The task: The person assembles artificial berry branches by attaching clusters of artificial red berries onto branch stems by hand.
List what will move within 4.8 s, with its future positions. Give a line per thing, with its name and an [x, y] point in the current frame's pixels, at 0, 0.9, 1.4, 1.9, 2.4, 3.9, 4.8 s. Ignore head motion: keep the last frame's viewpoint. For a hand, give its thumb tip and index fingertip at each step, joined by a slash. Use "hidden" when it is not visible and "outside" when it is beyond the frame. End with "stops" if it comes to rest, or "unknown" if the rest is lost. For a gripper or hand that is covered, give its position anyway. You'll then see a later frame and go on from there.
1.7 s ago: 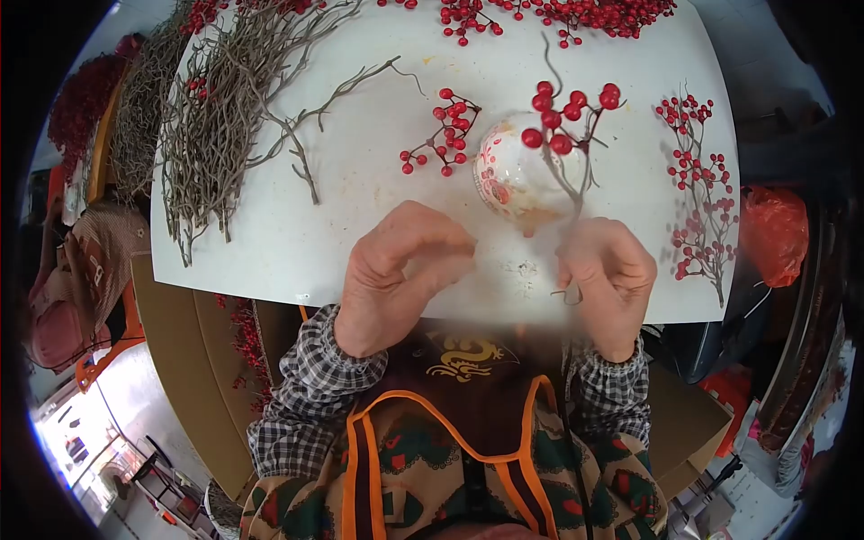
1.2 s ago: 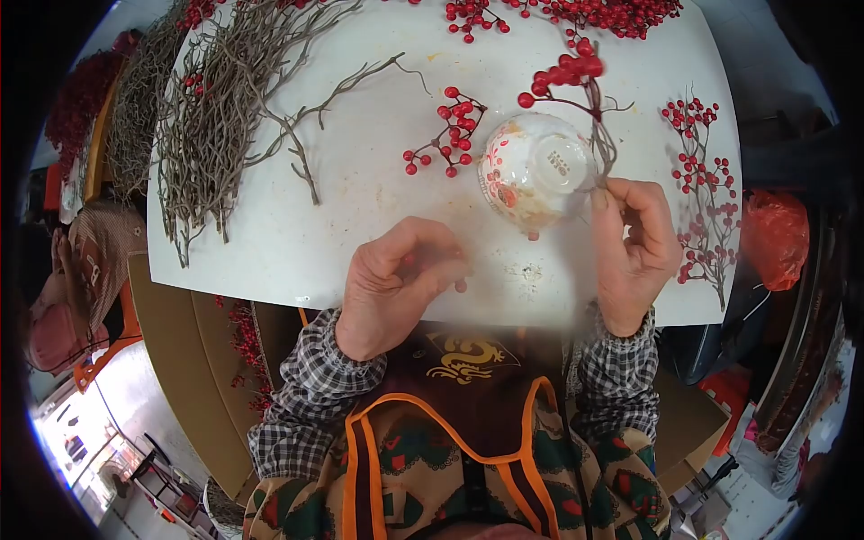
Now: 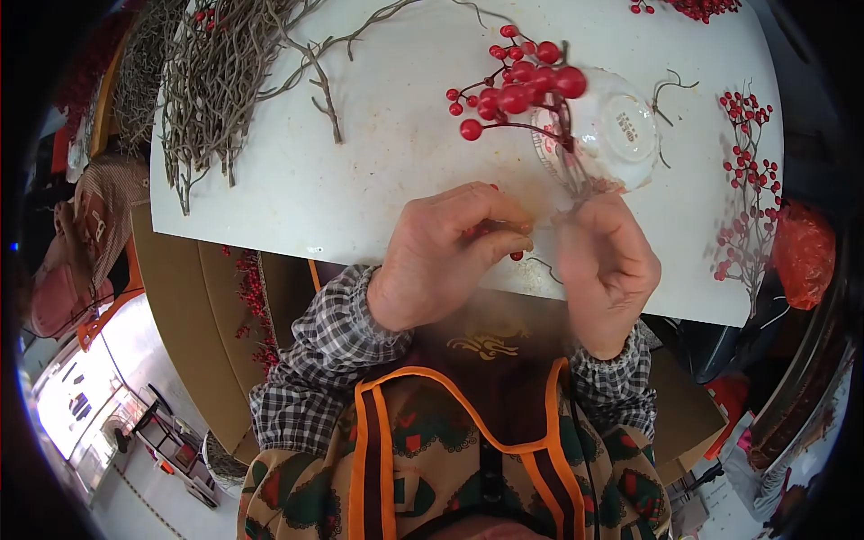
brown branch with red berries: [567, 151] [552, 159] [537, 154] [500, 114] [549, 96] [619, 77] [525, 102]
red berry cluster: [497, 236] [513, 249] [513, 244] [490, 197] [517, 138] hidden [491, 201]
left hand: [522, 248]/[524, 222] [517, 238]/[526, 217] [511, 231]/[518, 208] [501, 195]/[505, 165] [514, 124]/[523, 91] [486, 167]/[505, 145] [510, 195]/[525, 177]
right hand: [558, 231]/[568, 225] [544, 225]/[556, 223] [538, 225]/[546, 212] [601, 258]/[653, 204] [572, 258]/[640, 188] [655, 180]/[663, 169] [569, 222]/[572, 204]

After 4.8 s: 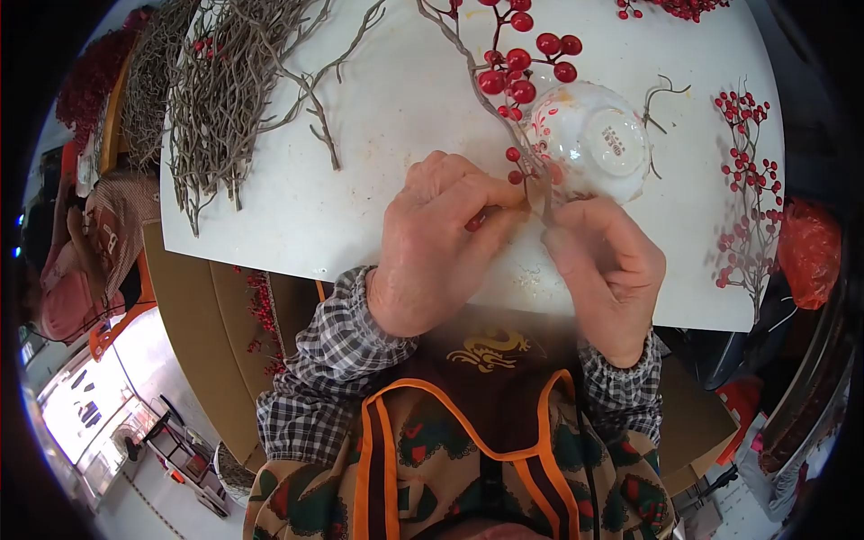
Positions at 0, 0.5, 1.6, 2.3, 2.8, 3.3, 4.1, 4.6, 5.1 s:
brown branch with red berries: [506, 121] [500, 123] [501, 125] [496, 97] [565, 80] [650, 54] [643, 69] [612, 70] [604, 73]
red berry cluster: [478, 220] [479, 227] [502, 189] [458, 180] [536, 127] [659, 114] [661, 100] [646, 91] [645, 87]
red berry cluster: [513, 124] [513, 124] [513, 124] [513, 124] [513, 124] [520, 71] [491, 201] [509, 208] [511, 193]
left hand: [497, 213]/[509, 196] [495, 214]/[510, 198] [501, 209]/[512, 201] [484, 169]/[493, 149] [522, 149]/[530, 114] [519, 76]/[516, 49] [525, 213]/[544, 187] [559, 219]/[567, 198] [562, 197]/[571, 193]
right hand: [555, 237]/[557, 219] [548, 238]/[553, 221] [541, 227]/[551, 212] [541, 274]/[584, 211] [667, 205]/[657, 194] [753, 199]/[749, 176] [653, 205]/[663, 179] [651, 206]/[645, 174] [649, 205]/[648, 172]

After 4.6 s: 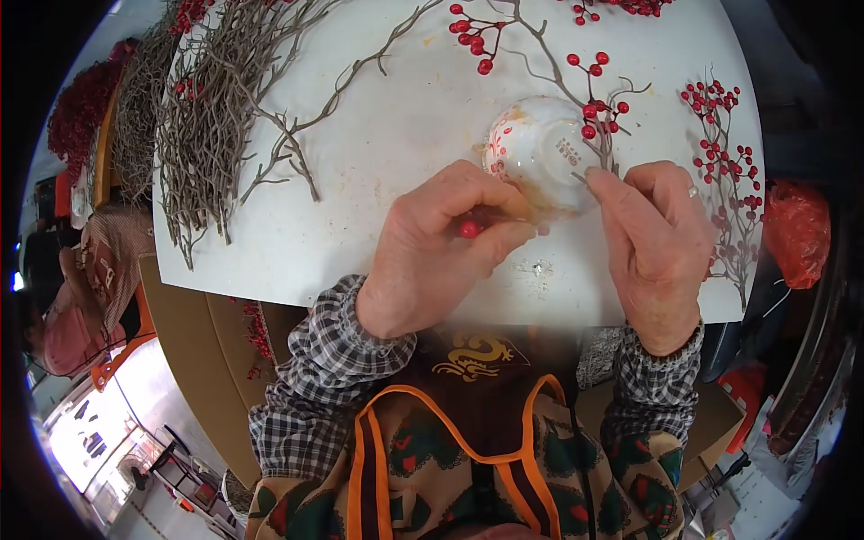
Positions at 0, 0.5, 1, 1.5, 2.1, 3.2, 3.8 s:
brown branch with red berries: [560, 81] [554, 85] [576, 84] [627, 76] [458, 155] [456, 163] [454, 165]
red berry cluster: [597, 97] [596, 93] [600, 90] [629, 103] [521, 177] [514, 176] [509, 175]
red berry cluster: [473, 227] [474, 213] [475, 208] [443, 238] [427, 248] [432, 241] [434, 242]
left hand: [519, 234]/[525, 213] [519, 212]/[529, 207] [525, 210]/[530, 198] [497, 250]/[502, 227] [458, 260]/[475, 249] [459, 245]/[479, 247] [460, 246]/[480, 247]
right hand: [613, 210]/[600, 180] [610, 209]/[604, 178] [649, 180]/[650, 163] [748, 218]/[737, 187] [523, 285]/[521, 266] [515, 273]/[519, 255] [505, 274]/[509, 257]

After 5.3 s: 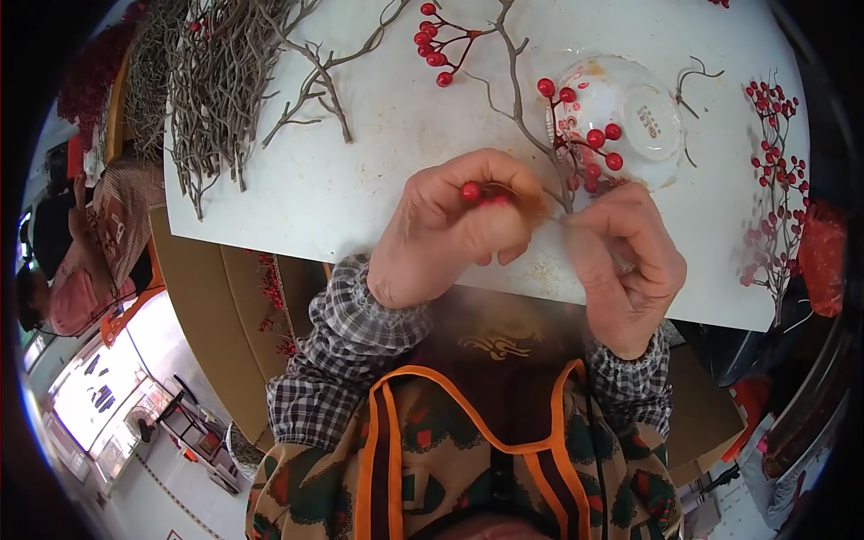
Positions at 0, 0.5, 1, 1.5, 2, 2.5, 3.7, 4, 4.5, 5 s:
red berry cluster: [481, 194] [482, 201] [486, 208] [486, 208] [484, 209] [486, 213] [506, 221] [498, 220] [493, 208] [493, 210]
left hand: [516, 220]/[527, 197] [526, 230]/[542, 198] [535, 230]/[542, 201] [534, 228]/[539, 197] [529, 225]/[532, 195] [532, 219]/[533, 198] [531, 223]/[542, 203] [542, 224]/[554, 204] [527, 211]/[536, 188] [523, 211]/[531, 189]

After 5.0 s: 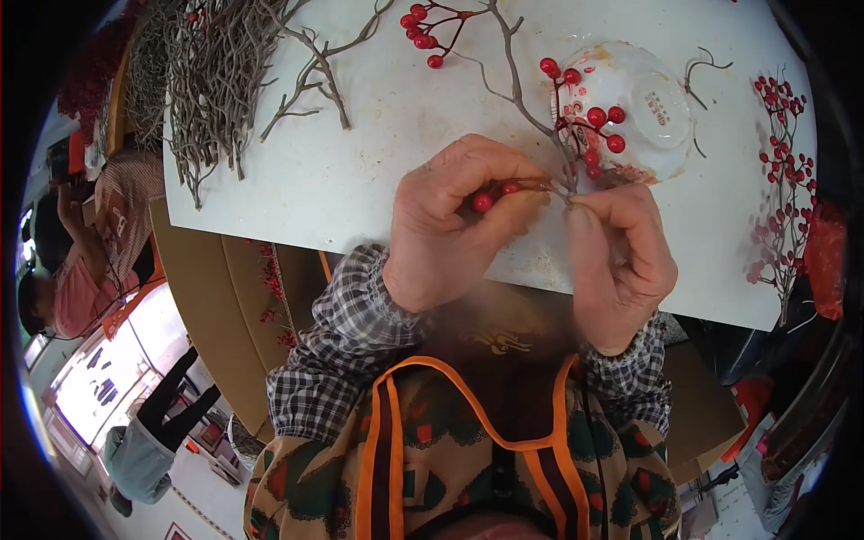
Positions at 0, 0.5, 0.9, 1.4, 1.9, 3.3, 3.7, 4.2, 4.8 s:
brown branch with red berries: [517, 94] [511, 95] [516, 94] [515, 97] [515, 98] [512, 75] [650, 45] [767, 108] [785, 183]
red berry cluster: [583, 115] [574, 112] [577, 107] [578, 109] [578, 111] [567, 100] [697, 137] hidden hidden
red berry cluster: [493, 197] [499, 209] [492, 202] [489, 197] [489, 199] [506, 212] [789, 184] hidden [836, 213]
bare brown branch: [369, 27] [369, 27] [369, 27] [369, 27] [369, 27] [369, 27] [369, 27] [404, 1] outside
left hand: [523, 198]/[532, 176] [531, 202]/[544, 184] [529, 206]/[538, 182] [524, 198]/[531, 181] [526, 200]/[530, 182] [525, 225]/[541, 175] [391, 116]/[367, 63] [396, 19]/[394, 14] [383, 49]/[388, 32]
right hand: [573, 215]/[580, 204] [568, 210]/[575, 203] [563, 215]/[570, 184] [566, 217]/[570, 189] [572, 219]/[575, 191] [586, 221]/[588, 192] [800, 260]/[790, 210] [838, 323]/[844, 290] [797, 303]/[796, 279]

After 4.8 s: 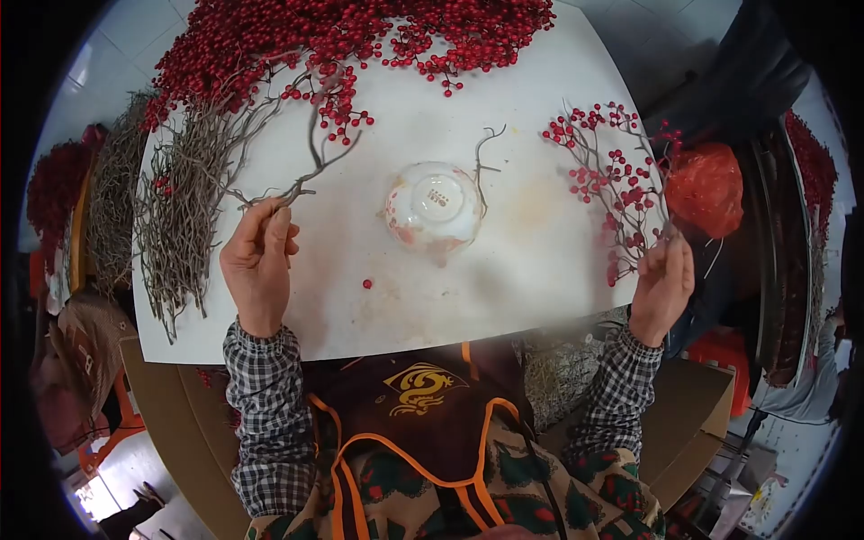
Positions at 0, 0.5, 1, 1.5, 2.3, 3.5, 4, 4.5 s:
brown branch with red berries: [645, 169] [616, 193] [614, 152] stops
bare brown branch: [313, 173] [336, 215] [300, 258] [310, 272] [312, 257] [481, 145] [516, 115] [574, 105]
thin brown twig: hidden hidden hidden hidden [251, 212] hidden hidden [250, 275]
left hand: [285, 213]/[287, 201] [294, 238]/[294, 219] [298, 262]/[290, 249] [314, 282]/[297, 260] [290, 252]/[259, 231] [237, 258]/[211, 241] [268, 242]/[257, 220] [319, 231]/[315, 211]
right hand: [680, 240]/[669, 225] [651, 264]/[655, 257] [628, 269]/[629, 251] [342, 263]/[343, 239] [340, 237]/[348, 251] [569, 157]/[544, 137] [588, 130]/[559, 113] [546, 151]/[552, 118]

